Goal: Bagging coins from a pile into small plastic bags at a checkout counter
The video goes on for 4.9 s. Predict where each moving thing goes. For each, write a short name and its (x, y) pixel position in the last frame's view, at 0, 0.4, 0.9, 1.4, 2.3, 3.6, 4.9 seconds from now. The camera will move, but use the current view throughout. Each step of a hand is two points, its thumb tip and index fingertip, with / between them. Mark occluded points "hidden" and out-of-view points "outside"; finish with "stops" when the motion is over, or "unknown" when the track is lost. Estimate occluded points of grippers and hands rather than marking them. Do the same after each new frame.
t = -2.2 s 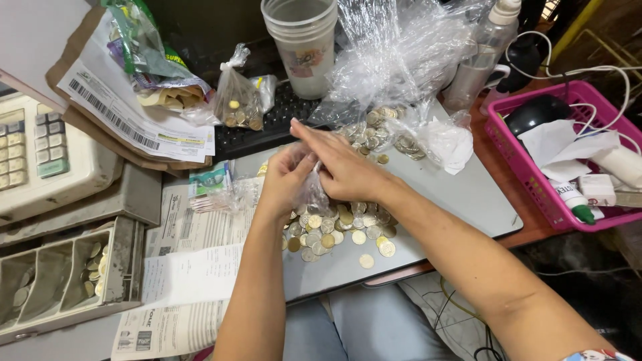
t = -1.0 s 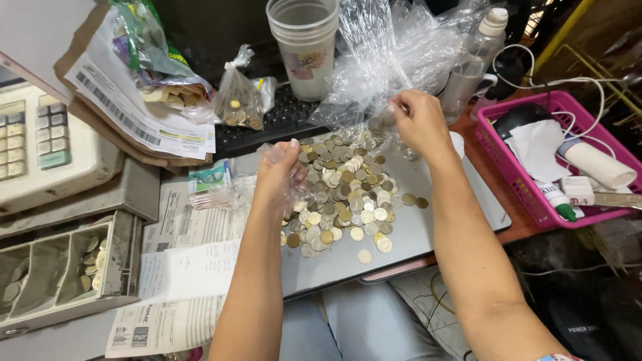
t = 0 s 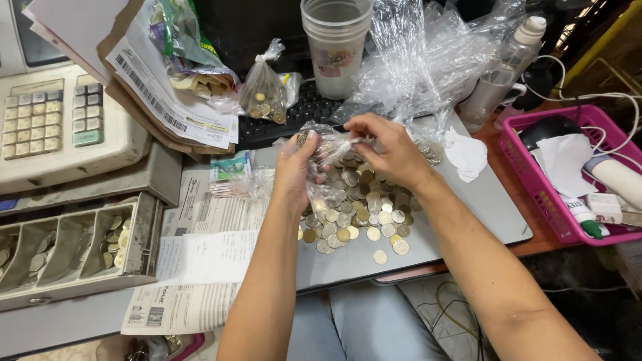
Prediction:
crumpled empty clear plastic bags: (319, 196) (322, 190) (266, 177) (304, 198) (300, 182) (311, 190) (326, 210)
small clear coin bag: (333, 147) (323, 160) (313, 189) (328, 146) (328, 139) hidden hidden
small clear coin bag: (391, 138) (391, 138) (391, 138) (391, 138) (391, 138) (391, 138) (338, 145)
left hand: (316, 132)/(316, 137) (316, 138)/(311, 147) (263, 128)/(260, 140) (338, 164)/(324, 147) (308, 139)/(310, 143) (304, 134)/(307, 148) (345, 149)/(344, 151)
right hand: (354, 145)/(343, 130) (335, 164)/(324, 168) (327, 194)/(337, 204) (334, 160)/(334, 150) (345, 136)/(348, 135) (438, 118)/(430, 112) (348, 141)/(343, 126)

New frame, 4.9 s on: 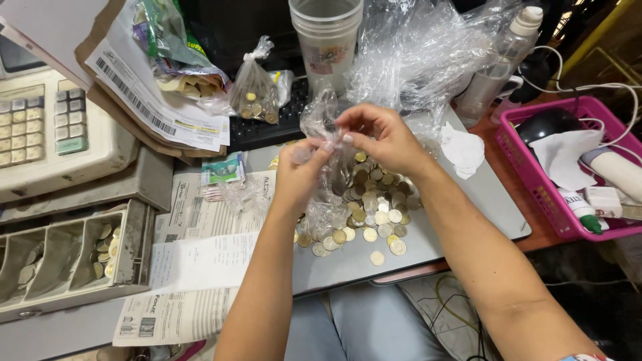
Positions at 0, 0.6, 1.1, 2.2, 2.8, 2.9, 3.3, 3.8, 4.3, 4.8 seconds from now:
crumpled empty clear plastic bags: (321, 211) (316, 220) (319, 218) (303, 193) (305, 187) (309, 187) (314, 214) (310, 218) (296, 214) (315, 210)
small clear coin bag: (331, 145) (348, 140) (336, 144) (308, 163) (373, 129) (401, 116) (337, 157) (346, 157) (330, 159) (338, 162)
left hand: (339, 148)/(338, 150) (348, 164)/(344, 160) (346, 156)/(343, 153) (312, 138)/(306, 140) (288, 128)/(282, 131) (287, 130)/(282, 132) (327, 155)/(319, 140) (332, 171)/(329, 156) (306, 160)/(304, 152) (309, 134)/(312, 137)
right hand: (342, 140)/(336, 125) (359, 113)/(360, 103) (341, 160)/(339, 150) (327, 176)/(315, 172) (367, 121)/(360, 118) (402, 98)/(400, 96) (333, 149)/(329, 140) (341, 154)/(338, 143) (329, 160)/(330, 146) (334, 129)/(322, 109)

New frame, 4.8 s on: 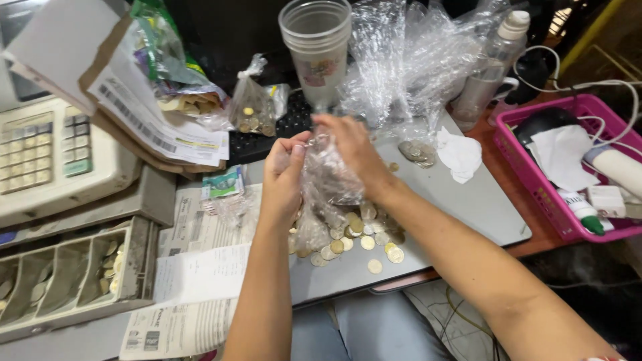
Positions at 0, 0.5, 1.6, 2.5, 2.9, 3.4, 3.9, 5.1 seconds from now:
crumpled empty clear plastic bags: (309, 221) (301, 203) (292, 200) (306, 207) (305, 213) (307, 225) (312, 229) (302, 218)
small clear coin bag: (417, 151) (417, 151) (417, 151) hidden hidden (417, 150) (327, 174) (316, 175)
left hand: (300, 146)/(303, 149) (297, 153)/(286, 151) (285, 156)/(281, 148) (304, 153)/(289, 143) (305, 154)/(308, 143) (321, 159)/(315, 161) (320, 150)/(334, 155) (311, 159)/(307, 160)
right hand: (324, 141)/(310, 122) (394, 150)/(373, 133) (316, 182)/(303, 175) (322, 130)/(318, 139) (394, 144)/(376, 145) (424, 136)/(425, 135) (336, 149)/(331, 144) (322, 169)/(310, 170)

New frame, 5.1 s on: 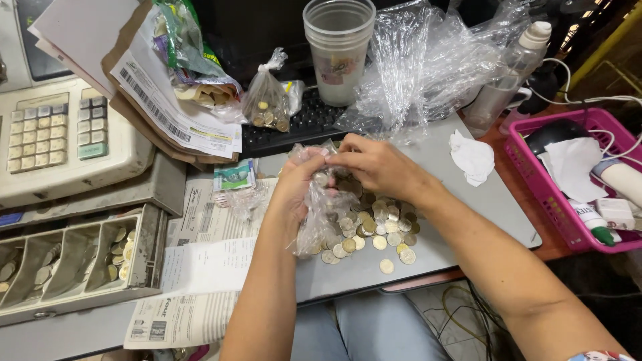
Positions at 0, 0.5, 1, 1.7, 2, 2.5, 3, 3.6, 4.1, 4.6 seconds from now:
crumpled empty clear plastic bags: (316, 213) (314, 210) (313, 212) (308, 219) (318, 228) (325, 222) (315, 224) (314, 213) (310, 224) (312, 216)
small clear coin bag: (336, 170) (323, 173) (340, 154) (345, 155) (350, 158) (351, 157) (351, 151) (340, 152) (341, 156) (340, 150)
left hand: (329, 155)/(325, 156) (318, 148)/(312, 153) (339, 162)/(319, 147) (330, 178)/(326, 163) (342, 177)/(339, 166) (354, 168)/(347, 160) (316, 167)/(332, 155) (314, 150)/(326, 144) (308, 184)/(324, 168) (305, 165)/(322, 149)
right hand: (341, 165)/(329, 165) (325, 181)/(331, 191) (347, 156)/(356, 152) (358, 147)/(355, 142) (349, 145)/(351, 140) (352, 140)/(355, 135) (362, 135)/(366, 129) (354, 150)/(353, 140) (351, 150)/(351, 142) (358, 146)/(354, 140)

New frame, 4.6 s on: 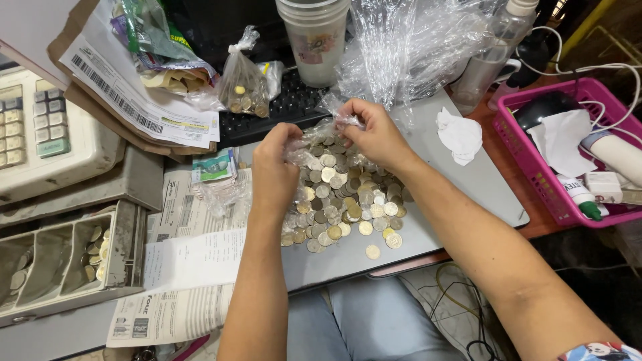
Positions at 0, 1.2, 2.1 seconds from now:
crumpled empty clear plastic bags: (295, 206) (226, 158) (241, 279)
crumpled white paper: (459, 135) (447, 132) (246, 312)
left hand: (284, 152)/(301, 135) (180, 116)/(180, 110) (260, 266)/(250, 249)
right hand: (341, 129)/(336, 123) (458, 150)/(449, 143) (260, 263)/(244, 267)

